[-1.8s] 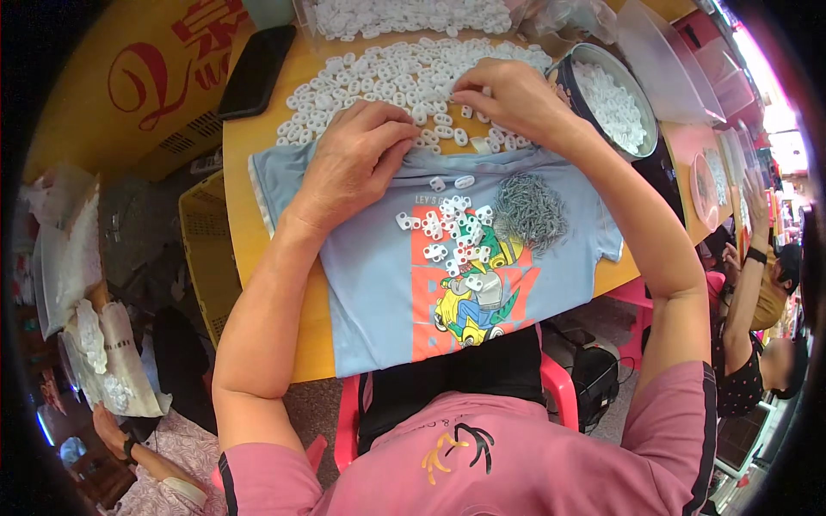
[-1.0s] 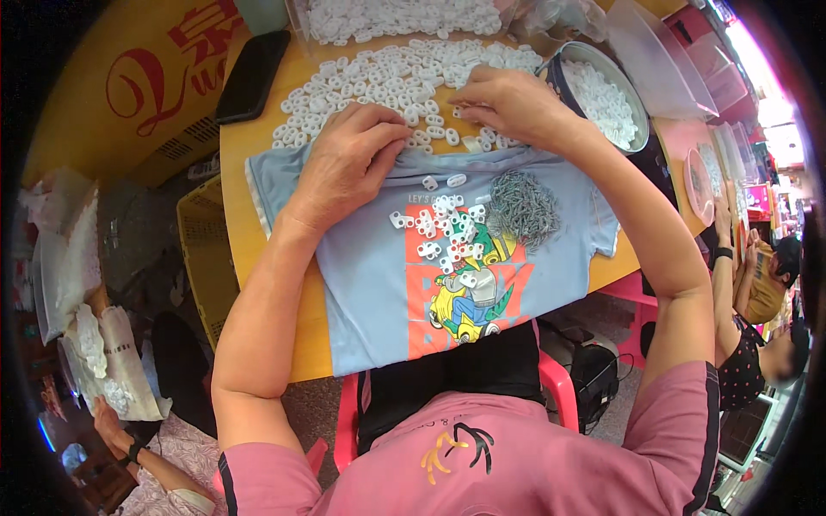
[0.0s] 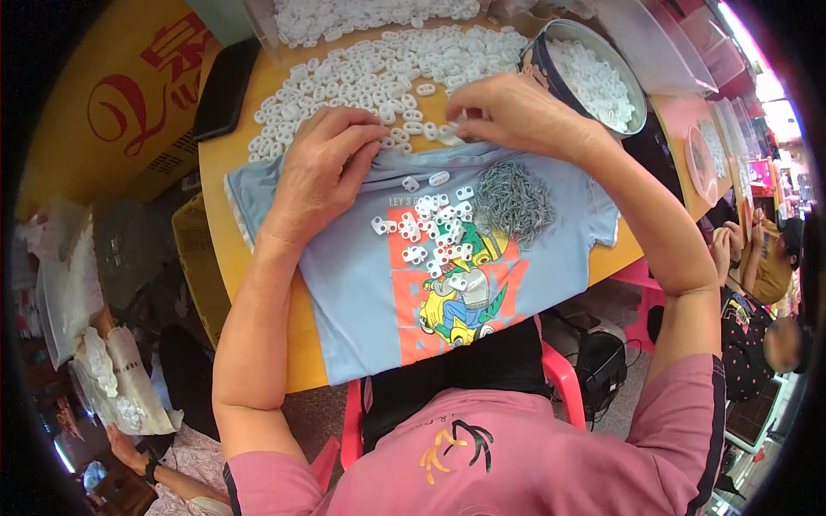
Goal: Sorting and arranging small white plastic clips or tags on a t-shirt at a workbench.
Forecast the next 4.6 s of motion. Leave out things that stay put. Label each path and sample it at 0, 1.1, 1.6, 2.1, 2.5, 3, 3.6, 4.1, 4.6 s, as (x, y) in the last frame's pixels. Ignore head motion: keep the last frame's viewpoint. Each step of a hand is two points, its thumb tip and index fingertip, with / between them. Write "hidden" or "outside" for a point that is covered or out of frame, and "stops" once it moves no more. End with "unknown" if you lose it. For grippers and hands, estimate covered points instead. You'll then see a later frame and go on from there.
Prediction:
right hand: (463, 126)/(454, 113) (459, 125)/(448, 107) (464, 107)/(454, 95) (480, 87)/(466, 73) (433, 113)/(416, 89) (500, 103)/(493, 92) (490, 99)/(492, 92) (503, 102)/(497, 93) (493, 107)/(495, 99)

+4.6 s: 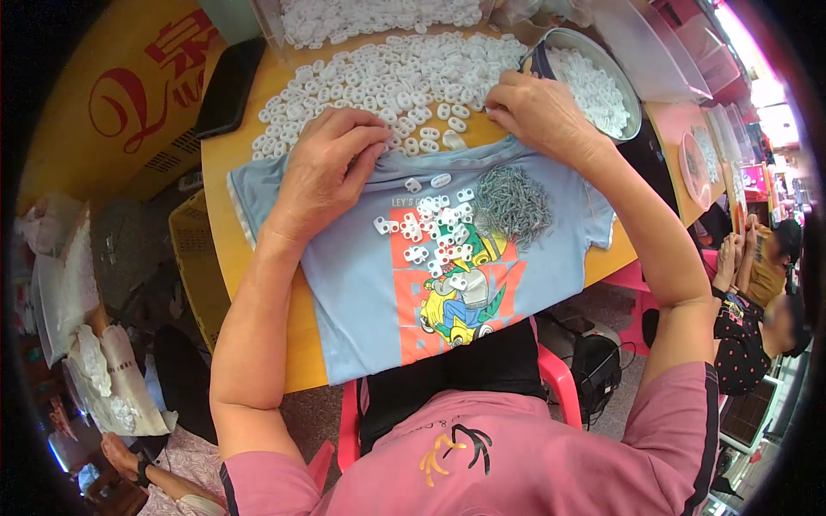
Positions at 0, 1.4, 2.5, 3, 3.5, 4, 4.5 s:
white oval plastic clip: hidden hidden hidden (419, 83) (423, 142) hidden hidden
right hand: (493, 113)/(494, 104) (439, 94)/(440, 84) (427, 91)/(425, 82) (430, 87)/(432, 79) (439, 129)/(433, 120) (502, 117)/(493, 105) (502, 125)/(494, 113)

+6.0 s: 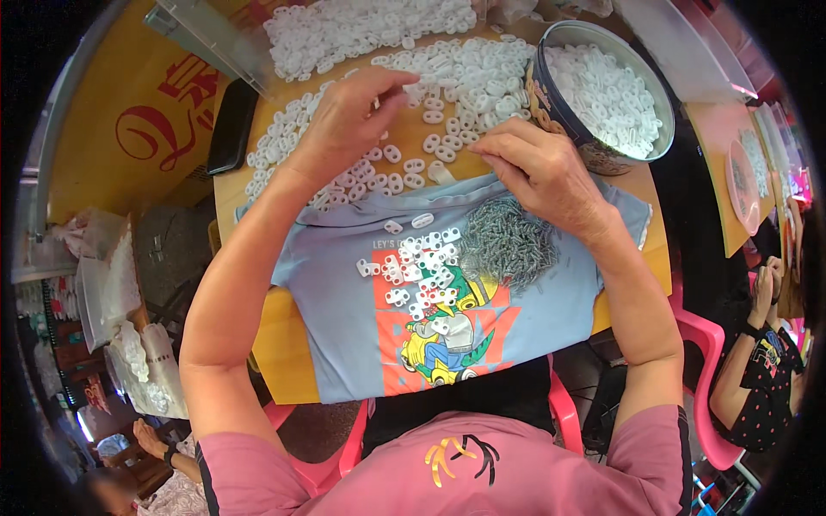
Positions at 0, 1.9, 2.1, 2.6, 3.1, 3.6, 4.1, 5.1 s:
white oval plastic clip: hidden hidden (430, 106) (425, 196) hidden hidden hidden hidden
left hand: (405, 101)/(410, 90) (411, 116)/(415, 107) (420, 107)/(420, 97) (413, 196)/(422, 179) (419, 100)/(432, 88) (430, 97)/(426, 89) (430, 97)/(428, 84) (385, 159)/(425, 144)
right hand: (492, 157)/(480, 146) (490, 156)/(479, 147) (490, 156)/(480, 147) (487, 154)/(478, 144) (488, 158)/(479, 149) (488, 158)/(480, 150) (489, 157)/(480, 148) (501, 129)/(488, 115)

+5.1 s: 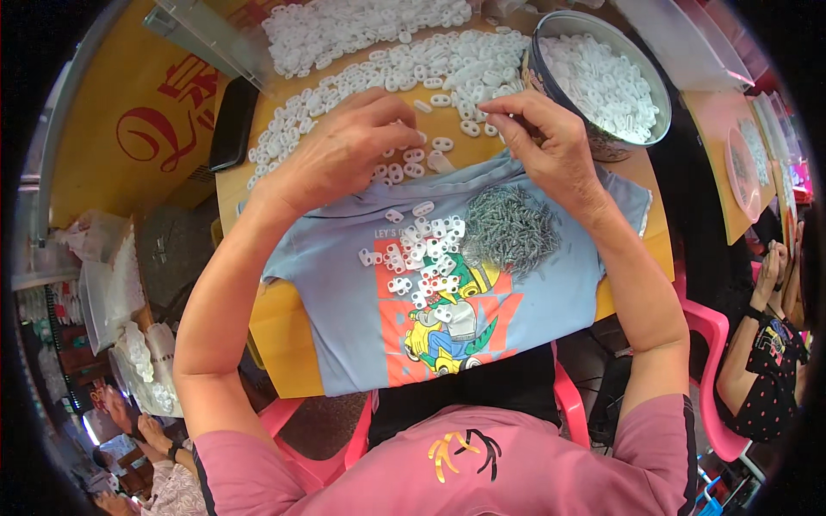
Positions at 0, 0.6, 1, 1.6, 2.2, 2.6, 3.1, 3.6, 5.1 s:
white oval plastic clip: hidden hidden hidden (481, 116) (473, 120) (448, 212) hidden hidden hidden
left hand: (384, 152)/(423, 136) (394, 141)/(426, 136) (441, 130)/(443, 121) (461, 130)/(466, 117) (463, 127)/(458, 120) (436, 215)/(435, 198) (434, 106)/(436, 97) (430, 103)/(430, 95) (457, 112)/(457, 102)
right hand: (497, 119)/(484, 105) (499, 117)/(485, 103) (501, 118)/(487, 104) (507, 114)/(492, 96) (501, 116)/(489, 99) (499, 114)/(486, 98) (493, 133)/(484, 119) stops

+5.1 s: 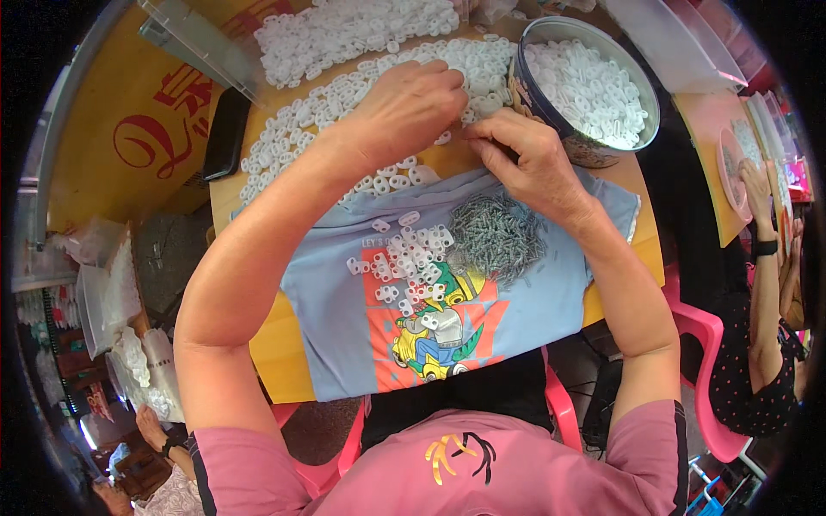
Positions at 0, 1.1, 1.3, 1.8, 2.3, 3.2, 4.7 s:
white oval plastic clip: hidden (481, 114) (470, 111) (445, 239) hidden hidden hidden
left hand: (446, 120)/(446, 111) (458, 126)/(462, 115) (458, 116)/(456, 109) (429, 239)/(428, 228) (440, 147)/(465, 139) (446, 118)/(442, 110) (446, 124)/(488, 116)
right hand: (478, 144)/(470, 133) (495, 123)/(481, 106) (508, 120)/(491, 100) (566, 111)/(526, 110) (618, 109)/(553, 139) (564, 235)/(518, 258) (513, 257)/(486, 271)

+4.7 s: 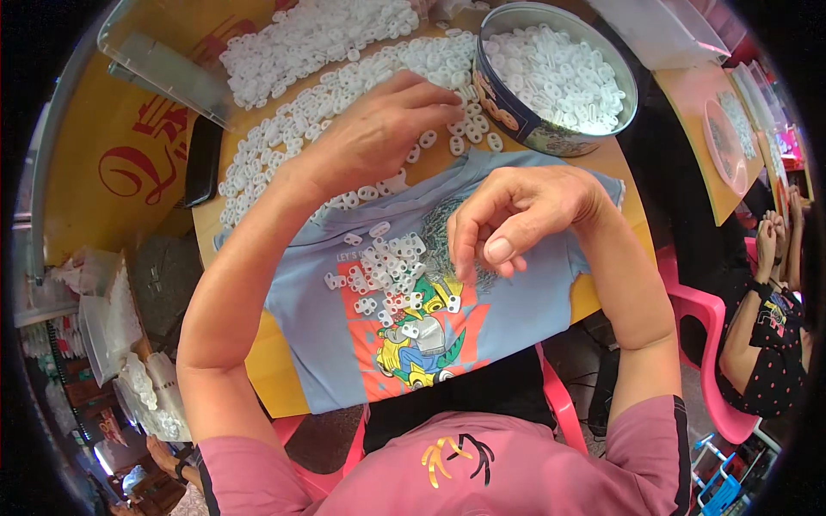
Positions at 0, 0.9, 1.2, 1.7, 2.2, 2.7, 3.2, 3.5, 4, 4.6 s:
white oval plastic clip: hidden hidden hidden hidden hidden (410, 130) (411, 133) (393, 216) hidden hidden
left hand: (412, 128)/(453, 115) (361, 144)/(403, 141) (354, 144)/(394, 135) (407, 121)/(410, 108) (412, 116)/(410, 111) (407, 128)/(407, 118) (407, 132)/(403, 122) (387, 188)/(394, 180) (472, 152)/(506, 146) (335, 179)/(366, 170)
right hand: (483, 263)/(460, 277) (488, 265)/(462, 275) (496, 269)/(469, 279) (489, 264)/(465, 274) (482, 255)/(450, 261) (481, 258)/(449, 261) (484, 255)/(450, 258) (580, 205)/(504, 234) (637, 160)/(569, 201) (600, 163)/(521, 191)

